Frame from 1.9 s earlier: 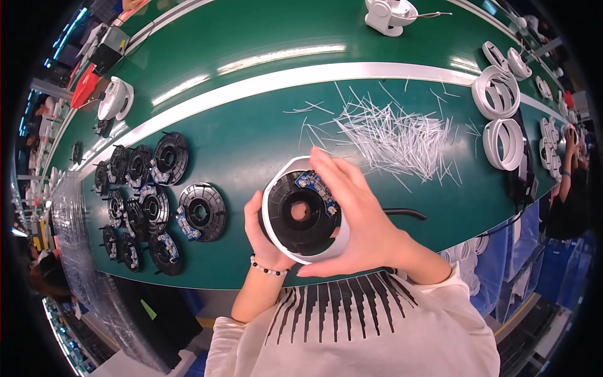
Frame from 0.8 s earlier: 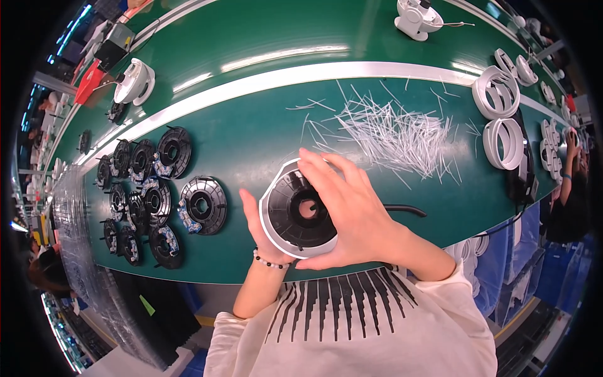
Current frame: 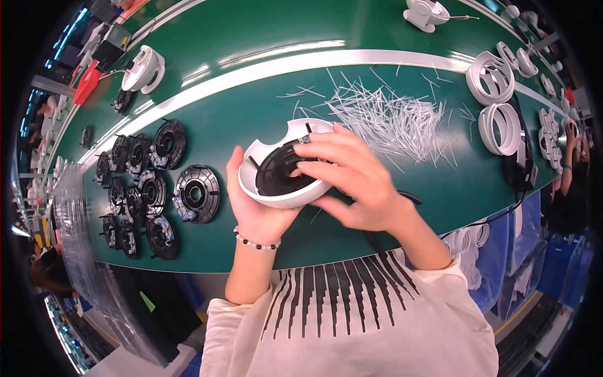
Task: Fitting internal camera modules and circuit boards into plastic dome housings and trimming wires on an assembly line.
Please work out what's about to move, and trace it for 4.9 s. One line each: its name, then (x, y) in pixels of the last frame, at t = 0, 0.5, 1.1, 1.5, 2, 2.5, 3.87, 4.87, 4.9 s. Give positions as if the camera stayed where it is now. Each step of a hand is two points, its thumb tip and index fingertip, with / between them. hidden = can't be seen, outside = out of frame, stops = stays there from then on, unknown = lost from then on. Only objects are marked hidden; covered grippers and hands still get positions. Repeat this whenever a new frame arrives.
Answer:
white plastic housing ring: (287, 165) (325, 170) (313, 14) (478, 5) stops
black disc with circuit board: (286, 170) (323, 166) (312, 17) (478, 7) stops
white plastic housing ring: (497, 129) (497, 129) (499, 126) (511, 135) (382, 198) (380, 170) (313, 186) (320, 173) (321, 173)
black disc with circuit board: (196, 194) (196, 194) (196, 194) (196, 194) (234, 161) (291, 161) (313, 186) (317, 172) (317, 172)
left hand: (235, 151)/(285, 135) (267, 140)/(319, 156) (285, 18)/(289, 32) (187, 156)/(191, 137) (223, 161)/(214, 152) (285, 179)/(271, 147) (254, 176)/(312, 151) (276, 145)/(320, 154) (277, 146)/(319, 154)
right hand: (312, 201)/(304, 168) (346, 201)/(352, 160) (491, 147)/(495, 141) (508, 150)/(511, 147) (374, 240)/(376, 234) (361, 218)/(409, 130) (297, 241)/(334, 136) (329, 200)/(334, 168) (328, 200)/(334, 164)

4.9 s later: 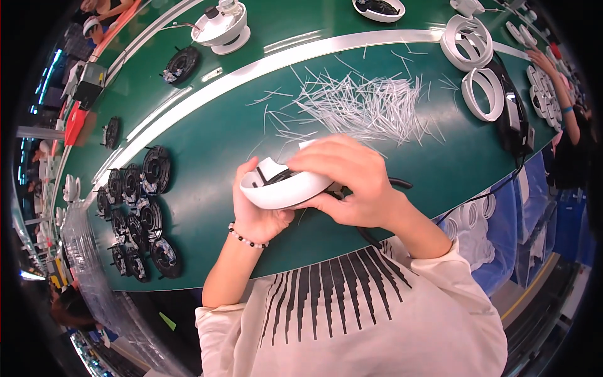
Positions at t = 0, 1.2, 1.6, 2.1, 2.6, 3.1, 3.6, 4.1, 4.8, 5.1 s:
white plastic housing ring: (287, 178) (157, 86) (163, 63) stops
black disc with circuit board: (285, 177) (158, 88) (164, 65) stops
white plastic housing ring: (482, 94) (482, 94) (482, 94) (482, 94) (482, 94) (482, 94) (482, 94) (480, 92) (490, 102) (353, 197)
black disc with circuit board: (181, 65) (181, 65) (181, 65) (181, 65) (181, 65) (263, 5) (264, 25) (252, 148) (206, 154) (211, 151)
cutting pliers with black and yellow handles: (363, 229) (360, 197) outside outside outside (384, 99) (316, 206) (317, 201) stops
left hand: (250, 156)/(290, 157) (150, 94)/(155, 94) (234, 36)/(225, 33) (257, 2)/(259, 11) outside (273, 26)/(279, 17) (250, 34)/(246, 25) (224, 155)/(232, 136) (221, 174)/(200, 154) (227, 172)/(203, 150)
right hand: (302, 202)/(298, 167) (397, 215)/(385, 178) (359, 7)/outside outside outside (410, 126)/(406, 83) (326, 225)/(326, 188) (466, 91)/(468, 90) (489, 113)/(491, 117) (326, 227)/(335, 226)

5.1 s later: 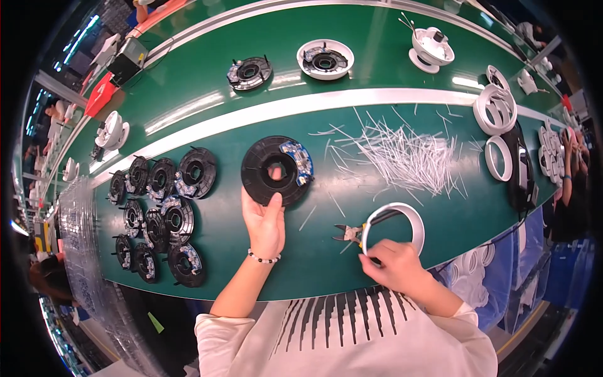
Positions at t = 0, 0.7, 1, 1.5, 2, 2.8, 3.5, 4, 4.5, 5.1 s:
white plastic housing ring: (393, 235) (378, 207) (366, 218) (350, 225) (351, 224) (361, 198) (361, 206) (381, 195) (406, 162) (412, 182)
black disc with circuit board: (277, 172) (346, 198) (348, 221) (350, 224) (354, 224) (364, 203) (367, 211) (390, 193) (408, 181) (417, 200)
left hand: (281, 194)/(257, 167) (343, 225)/(319, 189) (298, 196)/(343, 190) (291, 185)/(343, 188) (309, 223)/(343, 194) (307, 162)/(355, 178) (315, 171)/(347, 177) (328, 157)/(366, 167) (305, 146)/(347, 125) (391, 198)/(395, 162)
right hand: (364, 259)/(373, 258) (352, 251)/(405, 169) (342, 262)/(386, 172) (327, 269)/(366, 182) (325, 265)/(357, 180) (366, 224)/(368, 211) (391, 213)/(399, 201) (402, 199)/(413, 170) (408, 193)/(414, 156) (400, 204)/(403, 162)

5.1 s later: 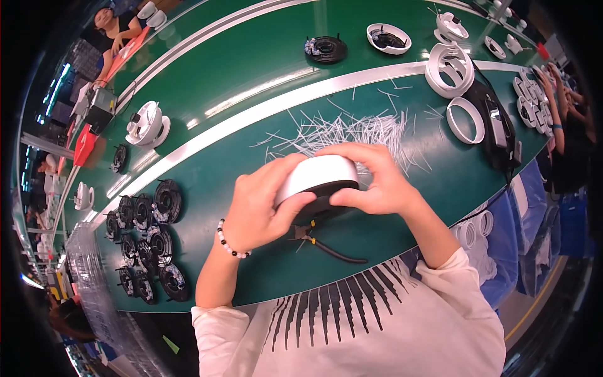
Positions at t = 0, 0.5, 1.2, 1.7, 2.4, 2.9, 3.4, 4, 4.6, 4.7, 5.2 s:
white plastic housing ring: (317, 176) (310, 171) (281, 66) (307, 41) stops
black disc with circuit board: (318, 195) (312, 193) (284, 74) (307, 43) stops
white plastic housing ring: (465, 121) (465, 121) (465, 121) (468, 126) (470, 120) (339, 213) (324, 210) (292, 162) (284, 162) (278, 170) (277, 178)
black disc with circuit board: (326, 50) (326, 50) (326, 50) (326, 50) (386, 45) (268, 108) (227, 127) (246, 168) (265, 154) (264, 166) (270, 176)
left hand: (313, 195)/(306, 159) (297, 200)/(283, 161) (285, 87)/(287, 67) (312, 59)/(314, 37) (358, 73)/(356, 64) (254, 133)/(266, 112) (253, 140)/(260, 112) (240, 137)/(298, 139) (226, 141)/(292, 131) (240, 147)/(283, 138) (212, 158)/(282, 139)
right hand: (327, 199)/(323, 156) (355, 186)/(345, 148) (368, 128)/(390, 87) (448, 145)/(456, 136) (463, 130)/(467, 130) (320, 252)/(323, 242) (329, 248)/(325, 176) (288, 212)/(339, 120) (270, 212)/(316, 123) (266, 215)/(301, 125) (261, 222)/(294, 136)

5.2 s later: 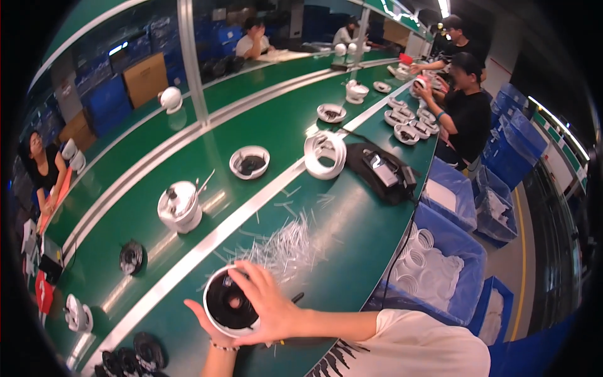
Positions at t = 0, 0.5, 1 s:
white plastic housing ring: (236, 301) (216, 299) (207, 301)
black disc with circuit board: (234, 302) (229, 291) (224, 289)
left hand: (181, 299)/(226, 271) (186, 304)/(222, 266) (165, 286)/(212, 258)
right hand: (239, 335)/(234, 268) (236, 332)/(230, 250) (231, 328)/(217, 249)

